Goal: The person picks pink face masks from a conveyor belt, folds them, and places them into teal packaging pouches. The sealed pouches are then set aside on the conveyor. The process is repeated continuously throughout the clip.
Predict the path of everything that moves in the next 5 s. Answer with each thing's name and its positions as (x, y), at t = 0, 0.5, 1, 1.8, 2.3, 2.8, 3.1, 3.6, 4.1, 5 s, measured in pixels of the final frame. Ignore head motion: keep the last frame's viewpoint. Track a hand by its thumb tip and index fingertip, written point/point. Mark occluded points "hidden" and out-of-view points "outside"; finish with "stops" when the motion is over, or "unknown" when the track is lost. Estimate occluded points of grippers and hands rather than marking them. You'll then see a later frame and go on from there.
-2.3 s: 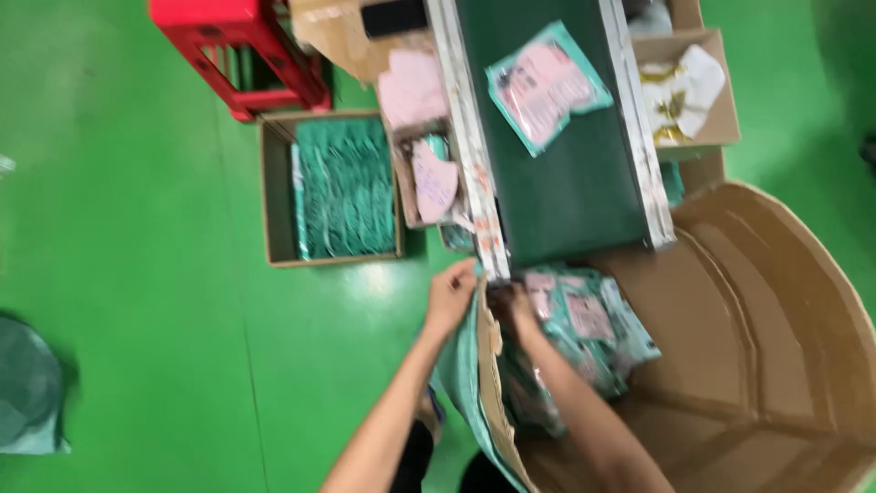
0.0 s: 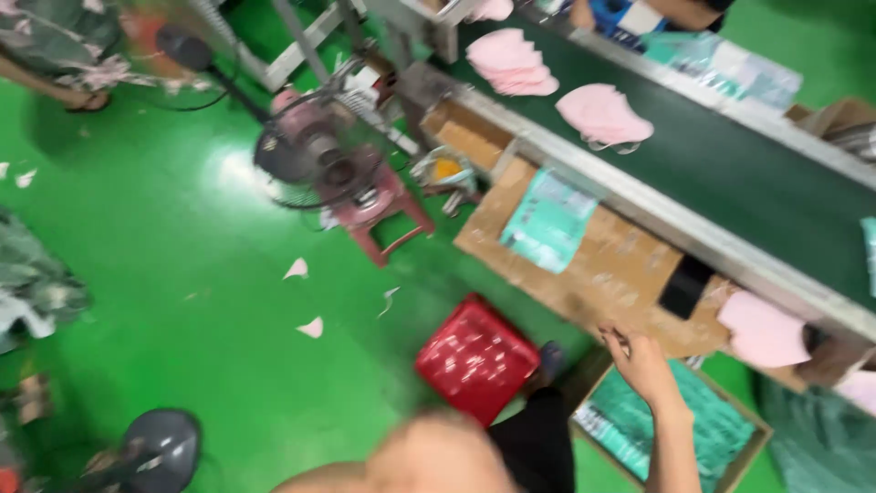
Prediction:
small bunch of pink masks: (604, 114) (619, 145) (673, 182) (418, 126) (444, 128) stops
stack of pink masks: (512, 63) (512, 63) (512, 63) (512, 63) (579, 103) (593, 96) (623, 87) (641, 94) (597, 70) hidden
left hand: (485, 480)/(502, 485) (500, 380)/(506, 356) (496, 244)/(507, 228) (447, 191)/(446, 169) (571, 151)/(567, 91) (589, 131)/(577, 80) (550, 129)/(542, 90) (510, 142)/(512, 121) (499, 141)/(502, 124) (490, 165)/(493, 148)
right hand: (605, 332)/(603, 322) (617, 158)/(649, 139) (696, 200)/(730, 200) (450, 146)/(434, 131) (639, 122)/(644, 120) (591, 139)/(600, 123) (639, 102)/(642, 107) (658, 94)/(676, 95) (622, 62)/(627, 44) (567, 64)/(556, 70)

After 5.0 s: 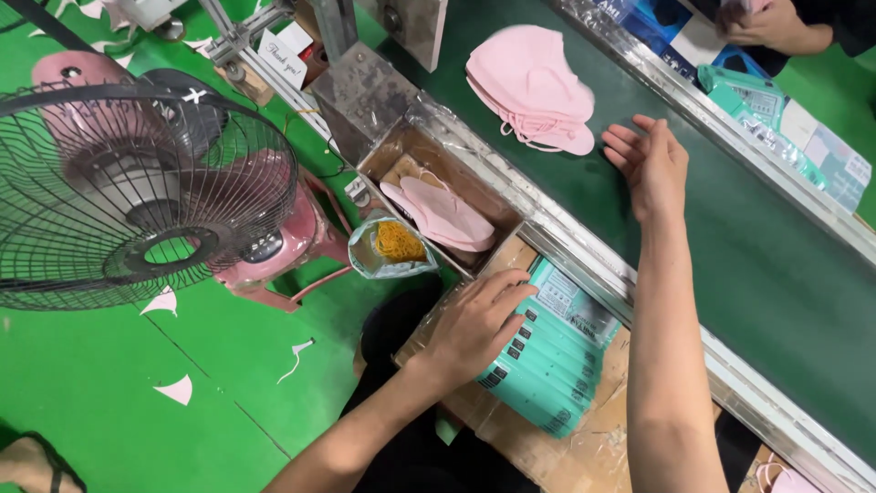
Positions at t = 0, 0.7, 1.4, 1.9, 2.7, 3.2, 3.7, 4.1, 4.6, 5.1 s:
bunch of pink masks: (528, 79) (528, 79) (668, 211) (672, 207) (678, 199) (681, 193) (782, 252) outside outside outside
bunch of pink masks: (528, 110) (528, 110) (638, 223) (651, 234) (639, 229) (631, 218) (643, 207) (647, 202) (650, 188) (624, 428)
left hand: (520, 319)/(531, 289) (540, 249)/(554, 213) (630, 193)/(650, 157) (634, 195)/(649, 171) (622, 192)/(625, 171) (620, 183)/(622, 163) (629, 181)/(628, 171) (651, 261)/(699, 192) (662, 214)/(682, 209) (640, 448)/(644, 430)
right hand: (665, 120)/(635, 118) (702, 158)/(680, 159) (752, 204)/(737, 198) (705, 180)/(716, 193) unknown

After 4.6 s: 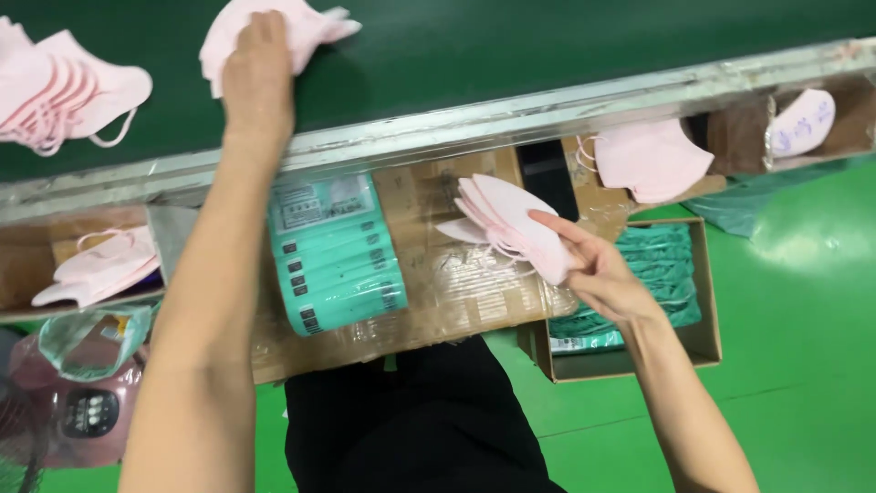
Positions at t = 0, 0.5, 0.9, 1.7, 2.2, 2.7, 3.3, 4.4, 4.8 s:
bunch of pink masks: (513, 226) (640, 213) (627, 165) (622, 171) stops
bunch of pink masks: (271, 38) (451, 232) (487, 244) (68, 252) (56, 307) stops
stack of pink masks: (66, 85) (66, 85) (66, 85) (66, 85) (66, 85) (182, 65) (189, 67) (415, 258) (448, 276)
left hand: (279, 56)/(279, 36) (443, 246)/(439, 228) (473, 265)/(457, 237) (97, 378)/outside (79, 212)/(23, 166) (121, 96)/(114, 73) (236, 131)/(164, 69) (415, 302)/(416, 260) (463, 320)/(454, 282)
right hand: (563, 289)/(541, 223) (651, 203)/(676, 211) (638, 139)/(669, 126) (129, 285)/(104, 277) (136, 259)/(96, 225) (266, 58)/(275, 34) (250, 2)/outside (575, 257)/(597, 248) (486, 322)/(501, 282)

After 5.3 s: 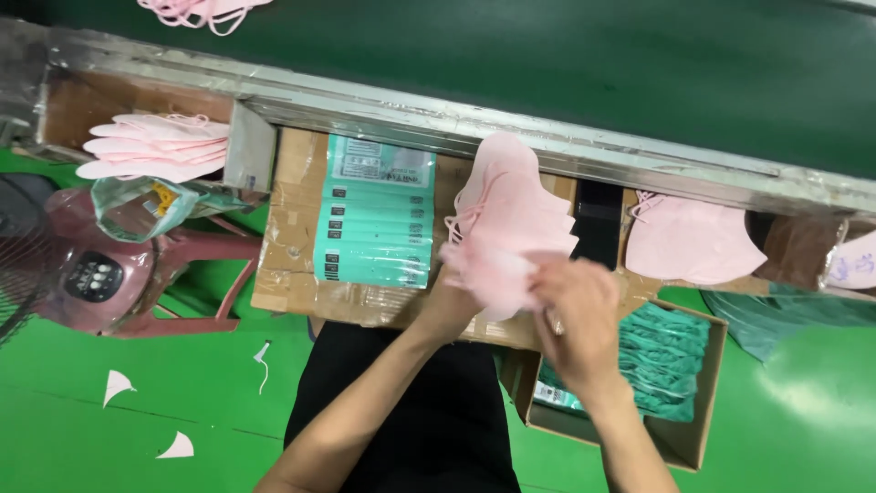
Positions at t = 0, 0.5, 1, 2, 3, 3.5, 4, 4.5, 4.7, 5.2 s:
stack of pink masks: (509, 226) (520, 239) (510, 254) (531, 284) (414, 210) (426, 268) (380, 243) (323, 279) (294, 298) (419, 322)
teal packaging pouch: (379, 185) (379, 185) (379, 185) (379, 185) (360, 172) (387, 184) (347, 203) (298, 302) (312, 293) (432, 312)
left hand: (507, 294)/(508, 262) (505, 304)/(510, 278) (502, 304)/(508, 270) (517, 300)/(506, 221) (384, 190)/(386, 177) (362, 279)/(333, 258) (362, 284)/(366, 251) (241, 355)/(218, 316) (246, 296)/(240, 278) (375, 286)/(382, 273)
right hand: (535, 297)/(543, 283) (534, 307)/(544, 279) (517, 297)/(562, 232) (504, 301)/(569, 244) (431, 193)/(440, 185) (448, 250)/(461, 238) (409, 299)/(410, 272) (410, 320)/(419, 292) (405, 289)/(420, 259) (503, 274)/(504, 265)

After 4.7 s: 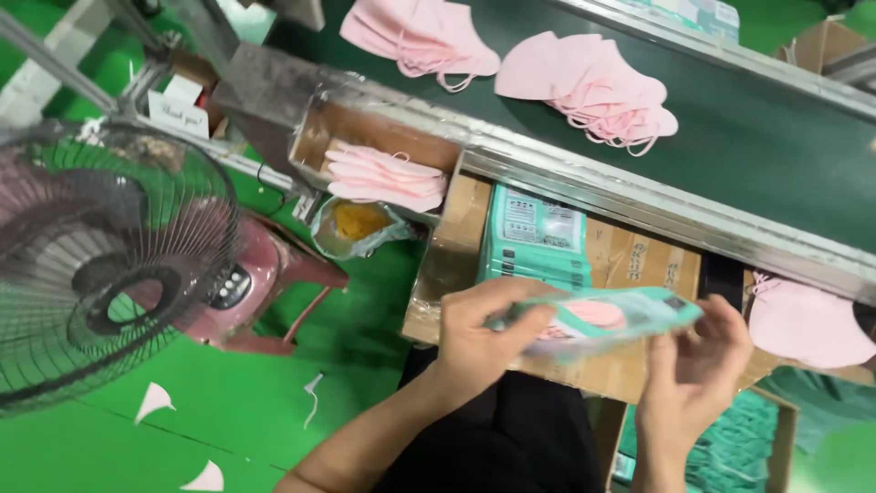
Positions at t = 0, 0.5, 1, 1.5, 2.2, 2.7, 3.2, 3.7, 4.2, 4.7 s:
stack of pink masks: (586, 322) (656, 364) hidden hidden hidden hidden hidden hidden hidden hidden
stack of pink masks: (586, 85) (586, 85) (586, 85) (700, 168) (674, 350) (676, 309) (581, 282) (597, 309) (605, 287) (630, 315)
teal packaging pouch: (595, 320) (670, 356) (787, 314) outside hidden hidden hidden hidden hidden hidden
teal packaging pouch: (538, 233) (538, 233) (538, 233) (538, 233) (538, 233) (537, 243) (540, 237) (645, 225) (562, 229) (649, 344)
left hand: (552, 312)/(549, 296) (636, 323)/(638, 314) (718, 290)/(721, 228) (691, 176)/(724, 158) (649, 367)/(647, 300) (573, 269)/(575, 258) (554, 248)/(558, 242) (552, 275)/(541, 237) (585, 308)/(582, 293) (702, 383)/(720, 350)
right hand: (658, 331)/(685, 307) (714, 333)/(711, 326) (844, 311)/(849, 318) (793, 272)/(849, 239) (664, 372)/(721, 324) (695, 312)/(690, 293) (601, 269)/(597, 258) (612, 293)/(630, 278) (620, 328)/(611, 309) (673, 374)/(692, 350)

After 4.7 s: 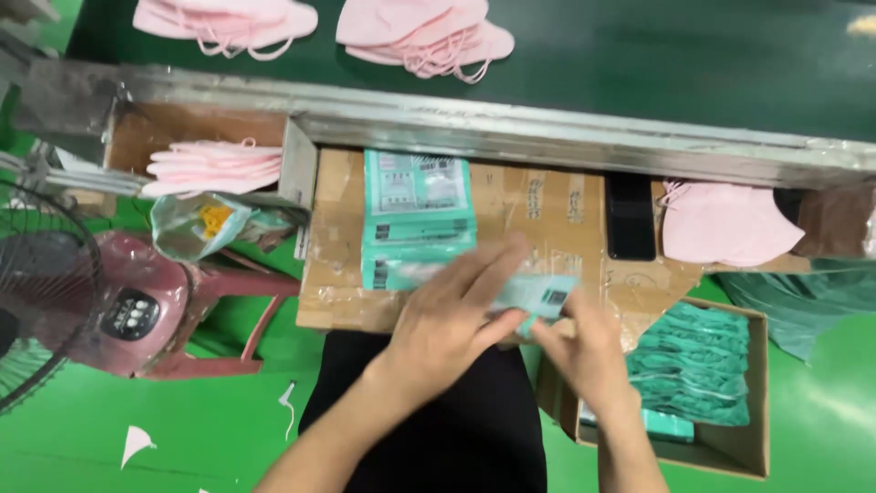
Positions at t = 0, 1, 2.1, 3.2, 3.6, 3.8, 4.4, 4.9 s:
stack of pink masks: (470, 257) (545, 310) hidden hidden hidden hidden hidden hidden
stack of pink masks: (424, 33) (424, 33) (534, 113) (574, 295) (595, 275) (545, 250) (478, 251) (505, 274)
teal packaging pouch: (493, 288) (548, 308) (785, 70) hidden hidden hidden hidden hidden
teal packaging pouch: (418, 199) (418, 199) (418, 199) (418, 199) (418, 199) (416, 207) (427, 214) (508, 199)
left hand: (517, 316)/(522, 277) (516, 289)/(520, 278) (562, 158)/(585, 133) (556, 328)/(549, 243) (482, 263)/(491, 241) (420, 230)/(427, 222) (445, 225)/(448, 217) (459, 264)/(430, 237)
right hand: (535, 314)/(550, 283) (589, 284)/(590, 283) (615, 210)/(652, 157) (550, 308)/(602, 256) (613, 280)/(607, 267) (568, 245)/(564, 223) (497, 234)/(498, 231) (523, 252)/(533, 240)

